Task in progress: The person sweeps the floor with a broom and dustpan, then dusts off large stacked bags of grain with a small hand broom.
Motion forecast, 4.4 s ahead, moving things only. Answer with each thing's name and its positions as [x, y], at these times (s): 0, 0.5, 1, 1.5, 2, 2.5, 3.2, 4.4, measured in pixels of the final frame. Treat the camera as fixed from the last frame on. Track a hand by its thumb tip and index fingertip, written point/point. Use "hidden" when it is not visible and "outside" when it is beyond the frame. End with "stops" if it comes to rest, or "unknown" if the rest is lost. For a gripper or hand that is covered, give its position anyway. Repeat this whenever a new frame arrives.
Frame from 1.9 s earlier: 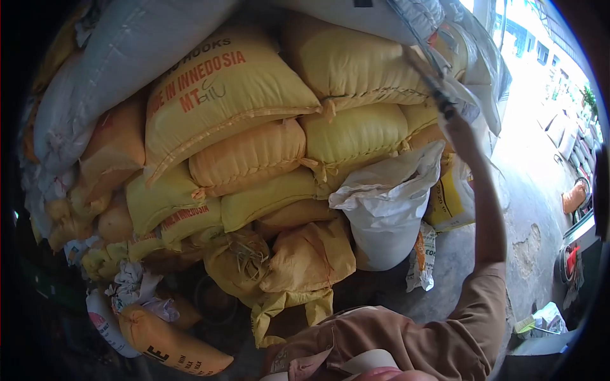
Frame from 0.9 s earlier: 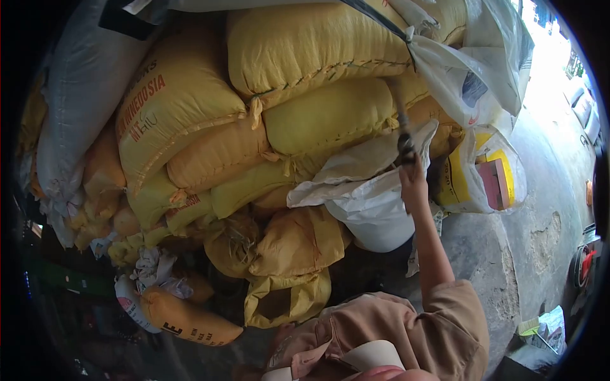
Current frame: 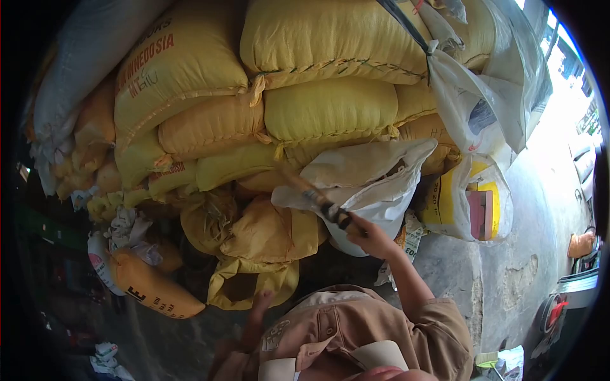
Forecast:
small straw hand broom: [315, 198] [394, 165] [458, 253] [394, 257] [395, 241] [394, 238] [418, 233] [372, 252]
left hand: [273, 293]/[270, 293] [302, 232]/[285, 213] [374, 221]/[381, 198] [375, 230]/[388, 217] stops
right hand: [351, 235]/[352, 208] [407, 225]/[419, 199] [439, 287]/[437, 285] [390, 272]/[383, 280] [392, 262]/[379, 266] [391, 261]/[380, 265] [419, 255]/[408, 261] [358, 276]/[351, 279]

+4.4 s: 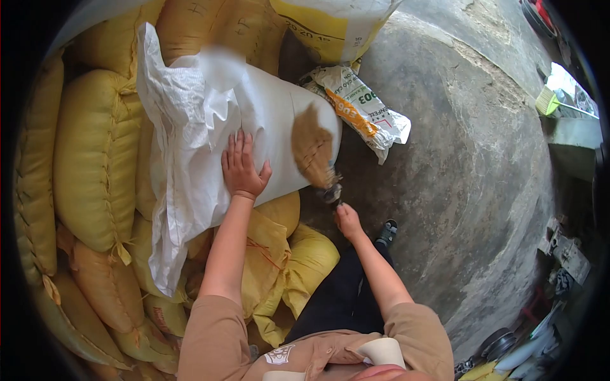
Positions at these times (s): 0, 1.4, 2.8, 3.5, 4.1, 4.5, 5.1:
small straw hand broom: [319, 164] [310, 237] [107, 339] [134, 367] [149, 371] [194, 303] [175, 330]
left hand: [265, 160]/[249, 134] [278, 287]/[257, 269] [299, 370]/[303, 367] [320, 369]/[323, 365] [323, 371]/[328, 367] [296, 366]/[298, 363] [289, 359]/[290, 356]
right hand: [339, 204]/[339, 213] [343, 300]/[350, 300] [130, 341]/[113, 337] [147, 365]/[135, 358] [162, 368]/[151, 362] [209, 310]/[202, 295] [195, 338]/[180, 326]

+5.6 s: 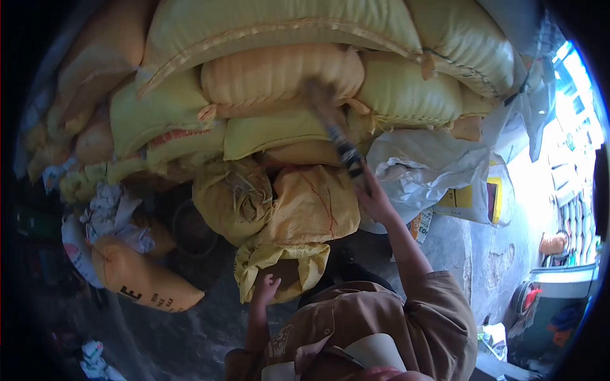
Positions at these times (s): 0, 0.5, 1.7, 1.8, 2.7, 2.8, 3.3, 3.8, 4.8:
small straw hand broom: [336, 131] [470, 148] [498, 139] [497, 130] [509, 141] [508, 134] [502, 219] [440, 248] [439, 250]
left hand: [279, 280]/[270, 276] [291, 267]/[281, 262] [410, 108]/[408, 87] [433, 60]/[435, 36] [425, 24]/[423, 16] [425, 24]/[423, 17] [452, 42]/[457, 28] [422, 231]/[433, 222] [424, 208]/[426, 202]
right hand: [360, 185]/[369, 160] [468, 178]/[467, 175] [512, 190]/[505, 177] [514, 195]/[509, 167] [513, 182]/[512, 175] [511, 189]/[508, 178] [479, 260]/[477, 246] [422, 266]/[418, 271] [428, 268]/[423, 272]

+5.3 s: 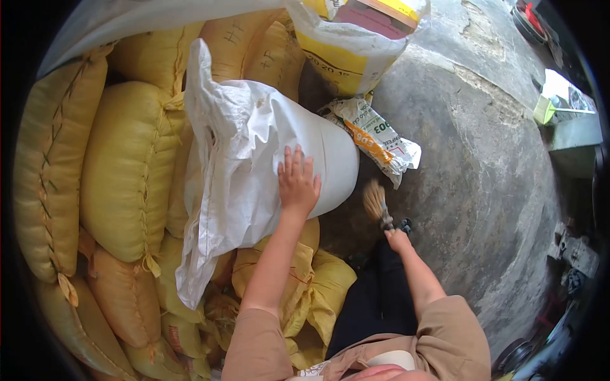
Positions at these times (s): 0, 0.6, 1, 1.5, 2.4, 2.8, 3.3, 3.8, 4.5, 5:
small straw hand broom: [380, 210] [375, 168] [355, 159] [305, 114] [396, 188] [348, 181] [344, 206] [332, 230] [331, 241] [384, 248]
left hand: [316, 175]/[310, 161] [312, 171]/[309, 150] [310, 168]/[307, 151] [309, 167]/[308, 152] [311, 166]/[310, 151] [312, 168]/[311, 153] [321, 171]/[313, 155] [297, 227]/[283, 200] [302, 227]/[283, 198] [305, 234]/[281, 198]
right hand: [383, 231]/[391, 234] [385, 184]/[379, 199] [373, 179]/[364, 192] [340, 131]/[329, 149] [399, 202]/[409, 210] [371, 211]/[375, 216] [366, 241]/[370, 245] [352, 260]/[357, 263] [347, 262]/[359, 258] [399, 276]/[411, 274]

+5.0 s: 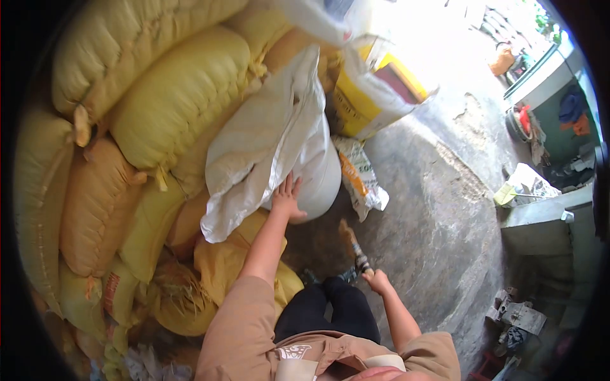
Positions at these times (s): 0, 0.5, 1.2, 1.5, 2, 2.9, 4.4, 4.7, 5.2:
small straw hand broom: [356, 249] [320, 235] [220, 88] [199, 100] [246, 58] [274, 75] [263, 24] [275, 31] [301, 43]
left hand: [305, 212]/[300, 175] [225, 265]/[212, 248] [121, 222]/[88, 213] [124, 223]/[88, 212] [125, 226]/[89, 213] [122, 226]/[88, 216] [136, 158]/[113, 175] [132, 149]/[97, 170] [133, 150]/[97, 170]
right hand: [365, 273]/[373, 276] [354, 291]/[364, 268] [270, 115]/[267, 123] [264, 120]/[260, 113] [294, 82]/[285, 90] [317, 102]/[311, 102] [292, 38]/[287, 46] [307, 51]/[305, 55] [326, 64]/[324, 65]

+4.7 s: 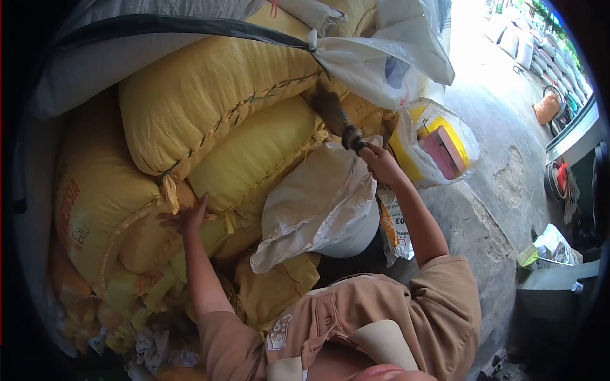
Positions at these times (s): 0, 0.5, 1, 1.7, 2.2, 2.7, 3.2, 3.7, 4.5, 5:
small straw hand broom: [339, 122] [360, 131] [368, 129] [356, 163] [263, 243] [240, 292] [232, 243] [214, 268] [141, 308] [137, 310]
left hand: [207, 196]/[171, 203] [207, 197]/[170, 202] [208, 194]/[172, 201] [204, 202]/[167, 201] [238, 326]/[235, 326] [286, 355]/[284, 357] [312, 375]/[313, 378] outside outside outside
right hand: [364, 151]/[362, 148] [378, 158]/[377, 154] [379, 155]/[375, 152] [380, 210]/[380, 195] [305, 260]/[306, 247] [281, 302]/[271, 277] [247, 269]/[253, 271] [242, 283]/[247, 282] [167, 324]/[170, 313] [162, 329]/[163, 318]

